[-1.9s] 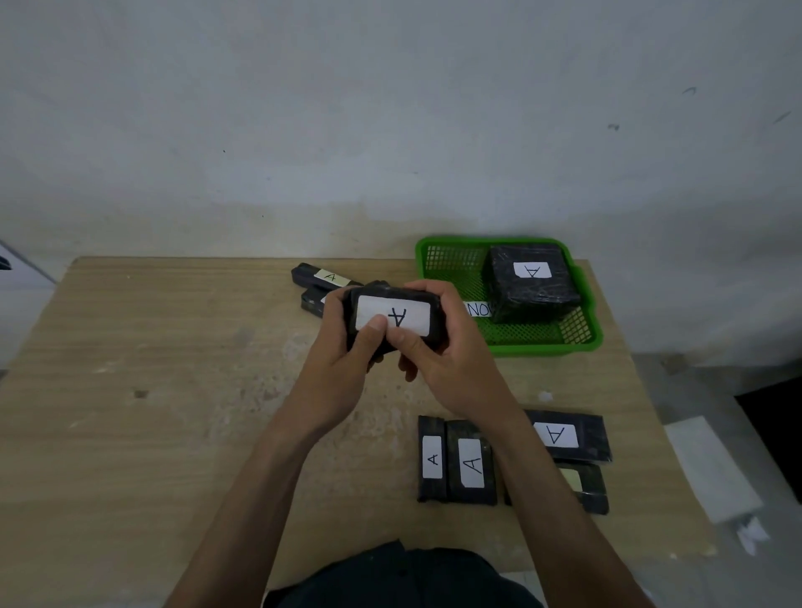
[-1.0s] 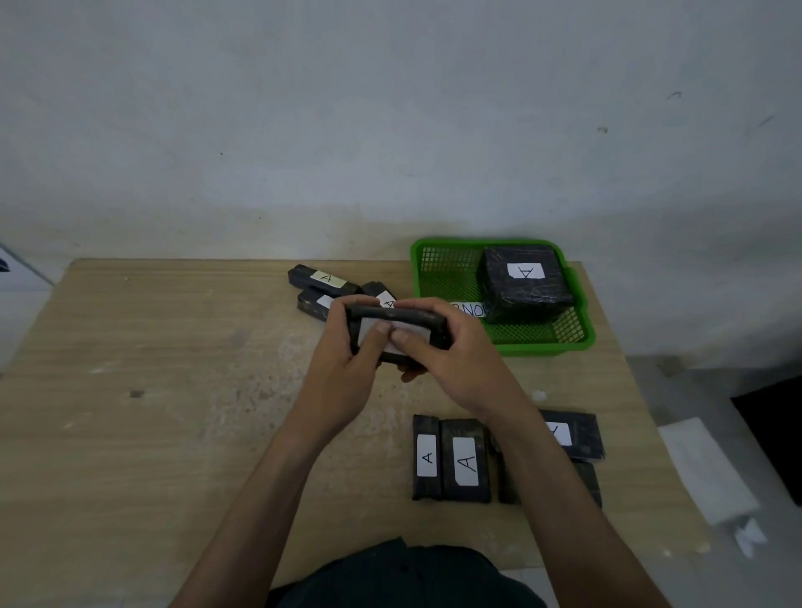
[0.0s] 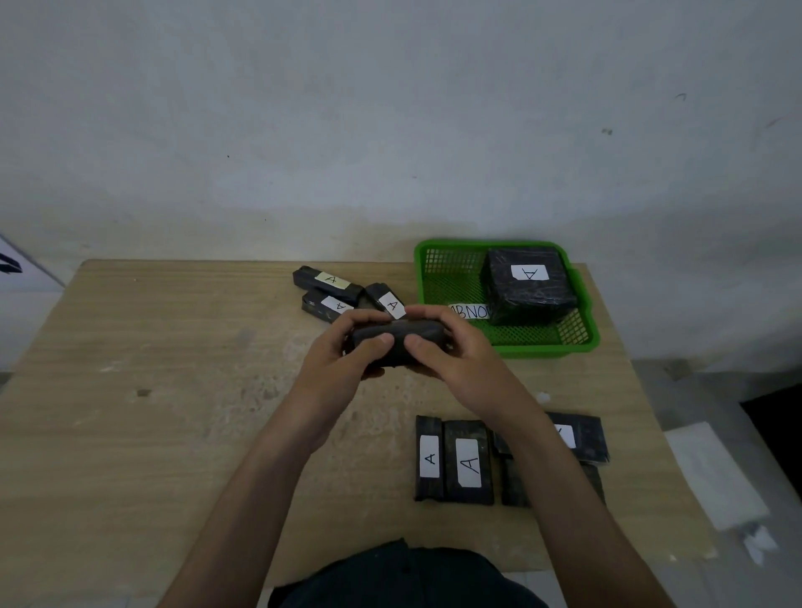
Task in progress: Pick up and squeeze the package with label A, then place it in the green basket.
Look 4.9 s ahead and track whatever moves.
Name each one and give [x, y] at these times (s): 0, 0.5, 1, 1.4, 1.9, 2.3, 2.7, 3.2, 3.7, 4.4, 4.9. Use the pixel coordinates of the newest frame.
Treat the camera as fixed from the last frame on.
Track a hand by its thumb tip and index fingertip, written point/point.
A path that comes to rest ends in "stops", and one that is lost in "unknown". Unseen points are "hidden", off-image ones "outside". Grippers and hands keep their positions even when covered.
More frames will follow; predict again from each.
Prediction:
small black package with white A label: [397, 341] [396, 341] [403, 338] [403, 340] [398, 340] [395, 344] [396, 343] [396, 344] [397, 354] [420, 353] [420, 350]
left hand: [387, 334]/[394, 320] [389, 327]/[399, 319] [399, 342]/[383, 298] [395, 339]/[394, 318] [393, 338]/[387, 325] [399, 344]/[383, 322] [386, 334]/[389, 332] [384, 337]/[380, 325] [383, 326]/[409, 328] [425, 374]/[414, 317] [424, 360]/[402, 303]
right hand: [402, 343]/[399, 314] [402, 349]/[402, 320] [415, 338]/[414, 314] [411, 340]/[416, 318] [405, 341]/[412, 303] [401, 358]/[406, 316] [405, 345]/[400, 334] [401, 341]/[406, 341] [397, 373]/[386, 323] [407, 376]/[420, 323] [401, 377]/[406, 315]

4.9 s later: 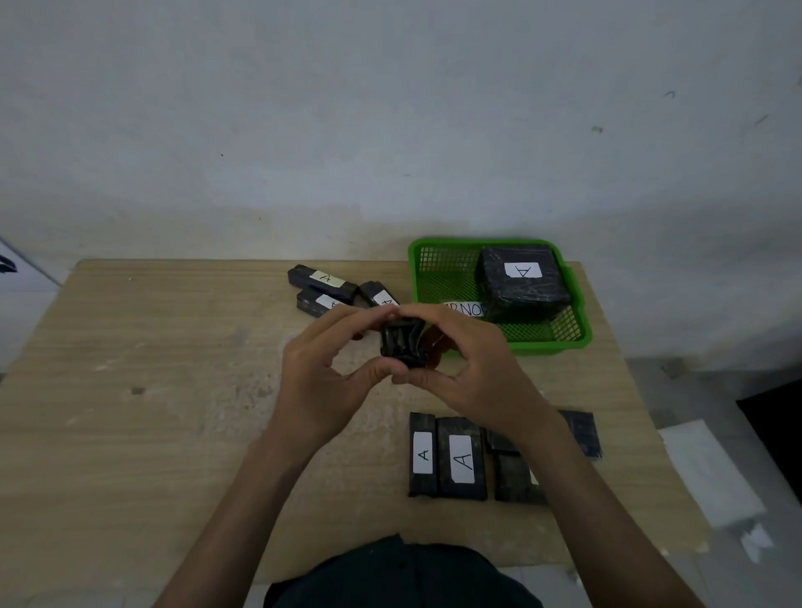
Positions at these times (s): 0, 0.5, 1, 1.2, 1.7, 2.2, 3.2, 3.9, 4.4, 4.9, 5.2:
small black package with white A label: [407, 342] [416, 337] [409, 323] [414, 311] [407, 340] [414, 339] [465, 327] [526, 320] [531, 330] [536, 330] [539, 330]
left hand: [410, 351]/[389, 295] [413, 336]/[404, 307] [409, 327]/[402, 282] [397, 336]/[379, 288] [422, 367]/[404, 298] [414, 355]/[406, 298] [449, 351]/[437, 299] [507, 310]/[503, 305] [528, 328]/[520, 328] [457, 293]/[464, 287] [338, 297]/[336, 283]
right hand: [389, 369]/[394, 307] [400, 343]/[412, 315] [399, 333]/[420, 302] [431, 320]/[446, 287] [410, 368]/[413, 306] [405, 367]/[422, 323] [491, 348]/[492, 295] [548, 316]/[545, 310] [545, 327]/[543, 332] [491, 274]/[489, 269] [390, 276]/[387, 273]

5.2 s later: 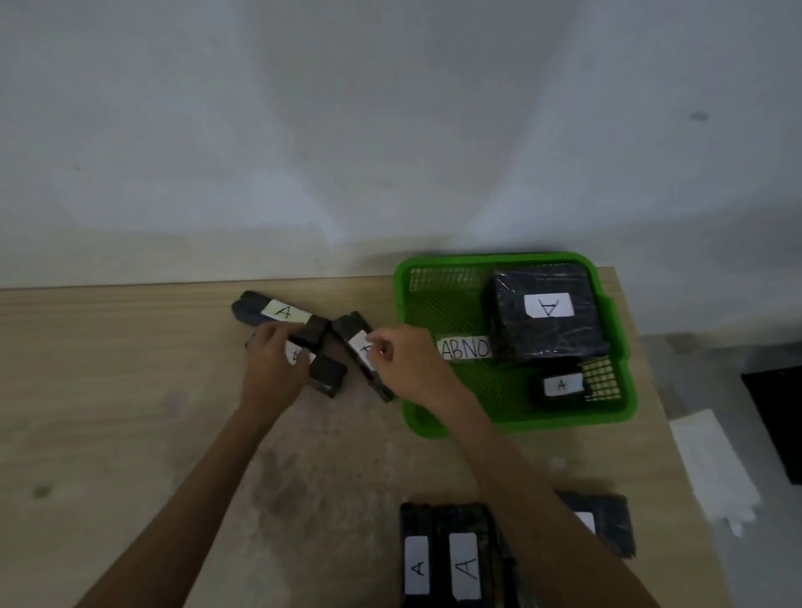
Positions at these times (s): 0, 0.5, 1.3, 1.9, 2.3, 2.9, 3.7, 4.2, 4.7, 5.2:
long black package with white A label: [301, 362] [297, 371] [368, 492] [427, 528] [430, 530] [437, 546] [438, 559] [441, 564] [443, 583] [439, 554]
left hand: [302, 354]/[299, 332] [279, 362]/[250, 356] [305, 554]/[286, 465] [385, 594]/[363, 536] [410, 581]/[360, 568] [414, 588]/[368, 607] [406, 602]/outside outside/[369, 594] outside [370, 578]/[352, 556]
right hand: [371, 346]/[367, 333] [316, 386]/[341, 362] [405, 575]/[437, 503] outside/[521, 525] [464, 589]/[510, 527] [468, 577]/[530, 559] [469, 599]/[533, 593] outside/[534, 512] outside/[526, 587] [492, 605]/[524, 561]

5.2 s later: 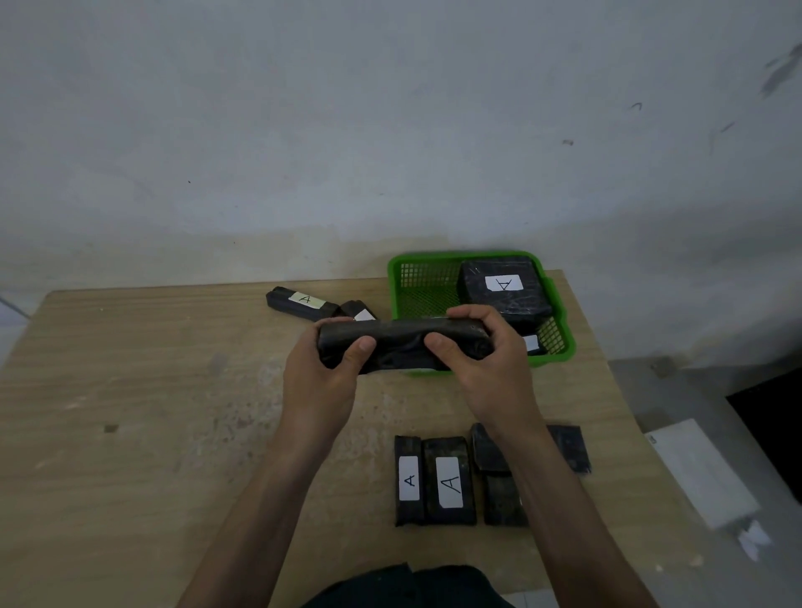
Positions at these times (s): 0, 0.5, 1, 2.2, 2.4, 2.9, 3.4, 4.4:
long black package with white A label: [405, 345] [401, 347] [402, 353] [406, 357] [408, 342] [403, 366] [398, 372] [408, 357]
left hand: [364, 332]/[354, 316] [363, 330]/[351, 319] [364, 335]/[358, 325] [377, 354]/[357, 330] [374, 335]/[345, 309] [381, 355]/[360, 345] [375, 363]/[355, 351] [404, 369]/[396, 316]
right hand: [428, 335]/[444, 314] [423, 339]/[442, 323] [424, 353]/[444, 314] [418, 357]/[446, 339] [431, 351]/[456, 328] [423, 360]/[425, 349] [414, 363]/[426, 354] [392, 375]/[401, 328]

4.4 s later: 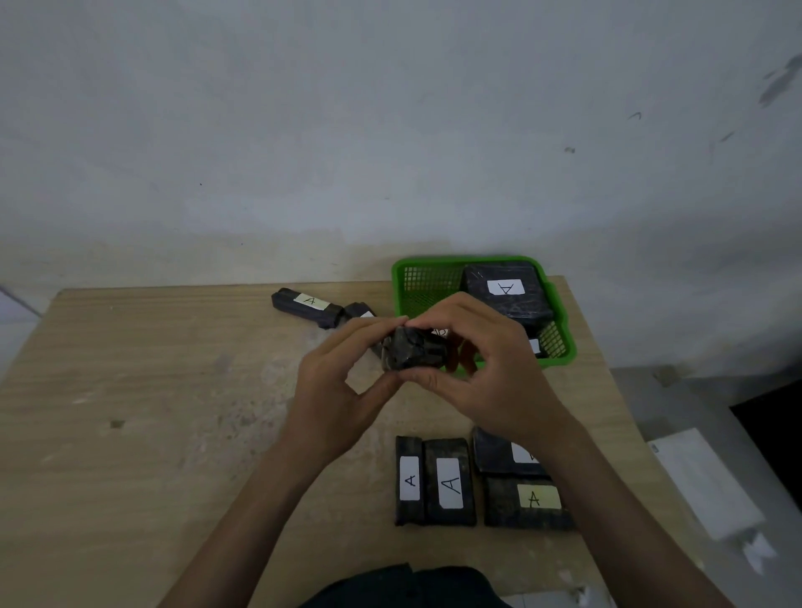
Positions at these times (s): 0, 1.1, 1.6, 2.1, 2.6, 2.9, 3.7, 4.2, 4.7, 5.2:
long black package with white A label: [415, 350] [405, 337] [391, 338] [399, 359] [391, 388] [393, 396] [401, 383] [405, 362] [403, 354] [413, 369]
left hand: [411, 362]/[403, 311] [398, 331]/[390, 291] [421, 352]/[411, 297] [422, 378]/[421, 348] [402, 366]/[439, 348] [407, 366]/[437, 379] [430, 404]/[438, 380] [398, 410]/[404, 356] [378, 352]/[370, 303] [414, 383]/[395, 321]
right hand: [400, 366]/[409, 323] [414, 326]/[413, 300] [406, 333]/[403, 296] [410, 331]/[404, 326] [417, 398]/[392, 321] [410, 420]/[384, 345] [397, 397]/[400, 369] [428, 366]/[434, 329] [437, 410]/[438, 373] [411, 393]/[412, 332]

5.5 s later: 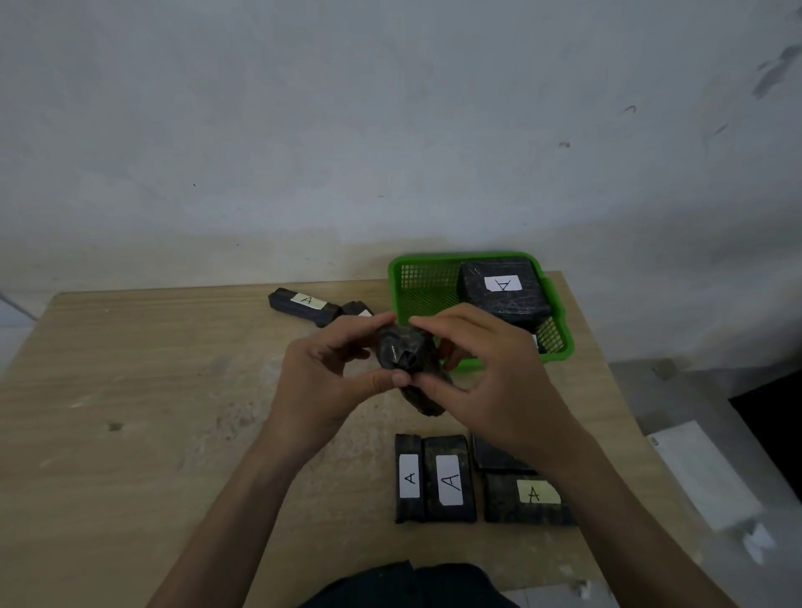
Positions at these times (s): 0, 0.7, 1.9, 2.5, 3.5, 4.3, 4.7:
long black package with white A label: [411, 361] [402, 356] [418, 361] [418, 368] [456, 346] [462, 352] [455, 346]
left hand: [412, 373]/[398, 307] [420, 366]/[398, 319] [437, 390]/[436, 316] [442, 380]/[431, 351] [414, 364]/[415, 327] [435, 364]/[435, 337] [381, 292]/[384, 286]
right hand: [410, 369]/[411, 315] [414, 350]/[423, 313] [437, 363]/[408, 321] [415, 375]/[412, 342] [495, 343]/[504, 311] [491, 346]/[491, 333] [422, 287]/[422, 280]

